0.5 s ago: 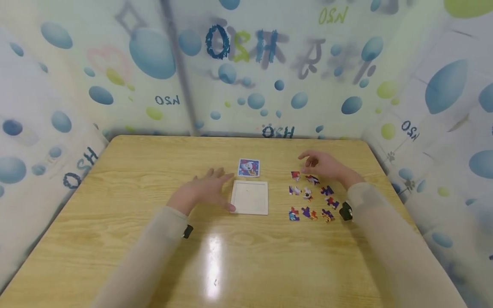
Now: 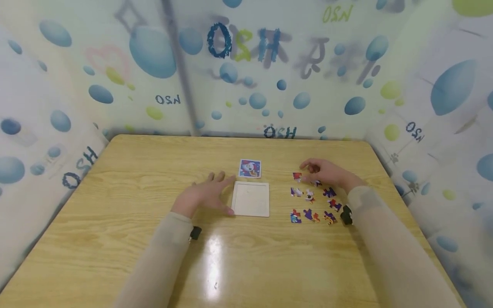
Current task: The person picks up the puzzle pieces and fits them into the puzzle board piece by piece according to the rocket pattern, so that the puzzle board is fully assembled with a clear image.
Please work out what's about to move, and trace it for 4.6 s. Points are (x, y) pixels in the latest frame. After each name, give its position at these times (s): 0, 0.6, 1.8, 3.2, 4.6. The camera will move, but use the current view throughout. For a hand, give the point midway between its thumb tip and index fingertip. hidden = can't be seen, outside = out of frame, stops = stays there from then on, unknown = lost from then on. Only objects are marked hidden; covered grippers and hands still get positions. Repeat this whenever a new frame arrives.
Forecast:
red corner puzzle piece: (297, 176) (298, 176) (295, 169) (243, 188) (243, 188)
right hand: (296, 174) (296, 176) (294, 171) (243, 189) (276, 145)

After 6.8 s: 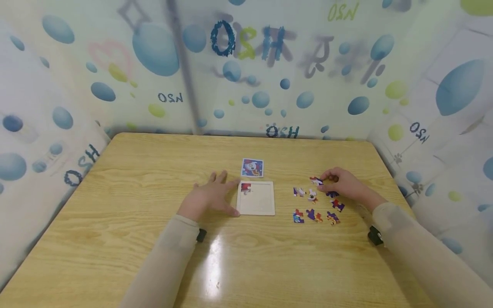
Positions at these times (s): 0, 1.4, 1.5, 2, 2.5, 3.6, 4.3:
red, white and purple puzzle piece: (317, 181) (317, 182) (316, 180) (301, 168) (278, 169) (257, 181) (255, 186)
right hand: (315, 183) (316, 183) (315, 182) (300, 170) (277, 172) (255, 183) (254, 189)

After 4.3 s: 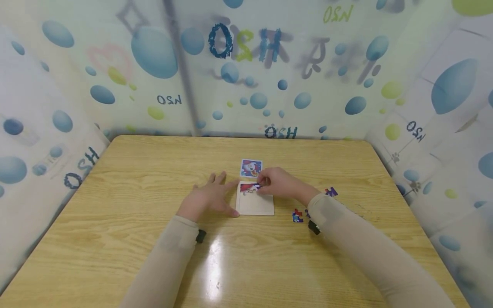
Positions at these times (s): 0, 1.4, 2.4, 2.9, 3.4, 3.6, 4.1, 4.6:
right hand: (253, 189) (253, 189) (252, 189) (273, 171) (305, 170) (314, 175) (326, 186) (329, 191)

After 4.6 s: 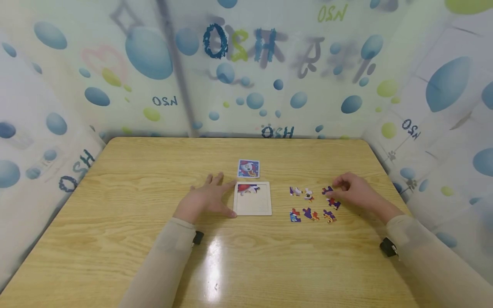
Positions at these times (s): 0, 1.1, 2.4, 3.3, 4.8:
purple corner puzzle piece: (327, 190) (327, 188) (325, 185) (276, 176) (262, 188)
right hand: (326, 190) (326, 189) (323, 187) (276, 178) (260, 189)

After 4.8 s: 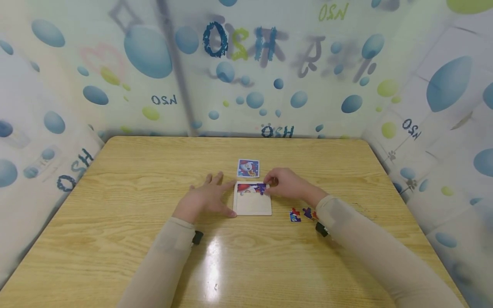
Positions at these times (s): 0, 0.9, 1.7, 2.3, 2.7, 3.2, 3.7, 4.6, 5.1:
right hand: (260, 189) (255, 189) (255, 190) (267, 173) (288, 166) (292, 185) (292, 191) (292, 195) (285, 188)

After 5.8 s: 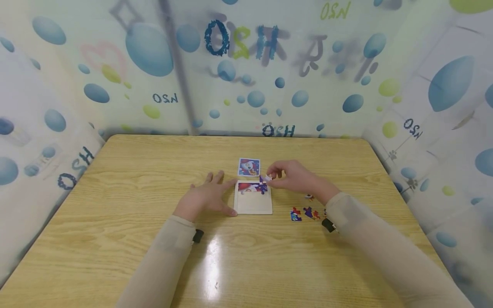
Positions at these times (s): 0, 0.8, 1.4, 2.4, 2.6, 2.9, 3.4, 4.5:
white and purple edge puzzle piece: (265, 179) (247, 187) (243, 194) stops
right hand: (263, 181) (245, 191) (241, 197) (241, 199) (241, 198) (240, 198) (240, 197) (288, 174)

